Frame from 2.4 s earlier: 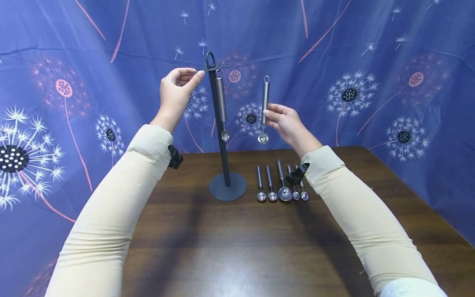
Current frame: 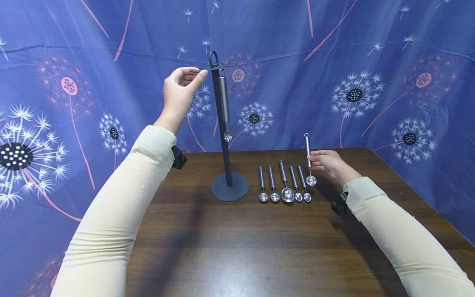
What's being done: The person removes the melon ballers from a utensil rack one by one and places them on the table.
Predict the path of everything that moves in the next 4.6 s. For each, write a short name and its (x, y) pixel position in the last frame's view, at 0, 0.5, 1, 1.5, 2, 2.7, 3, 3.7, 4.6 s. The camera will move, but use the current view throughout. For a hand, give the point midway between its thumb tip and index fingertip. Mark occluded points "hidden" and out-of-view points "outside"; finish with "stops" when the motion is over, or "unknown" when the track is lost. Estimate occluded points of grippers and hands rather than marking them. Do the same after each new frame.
steel melon baller with round scoop: (309, 159) (313, 171) (313, 179) (313, 182) (314, 182) (316, 184) (316, 184) (311, 188) (311, 188)
right hand: (314, 157) (320, 168) (319, 177) (319, 180) (317, 180) (319, 180) (319, 180) (319, 179) (318, 168)

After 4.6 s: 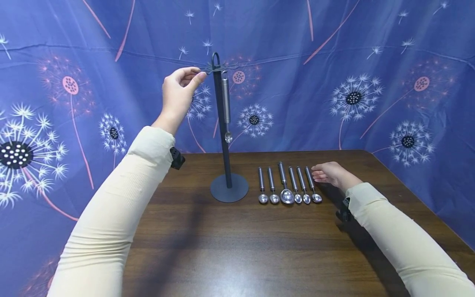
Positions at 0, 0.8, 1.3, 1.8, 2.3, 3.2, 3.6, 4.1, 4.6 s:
steel melon baller with oval scoop: (226, 106) (226, 106) (226, 106) (226, 106) (226, 106) (234, 108) (237, 109) (253, 110) (269, 121)
right hand: (318, 170) (297, 138) (282, 117) (255, 103) (238, 99) (236, 98) (240, 99) (256, 102) (273, 113)

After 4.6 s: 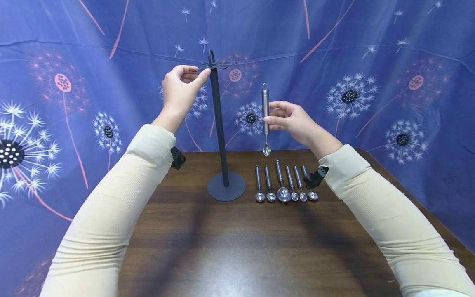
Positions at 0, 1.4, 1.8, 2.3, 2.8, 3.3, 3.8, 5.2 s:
steel melon baller with oval scoop: (266, 120) (299, 149) (309, 157) (319, 168) (319, 176) (317, 179) stops
right hand: (270, 112) (304, 140) (315, 148) (325, 161) (324, 171) (321, 175) stops

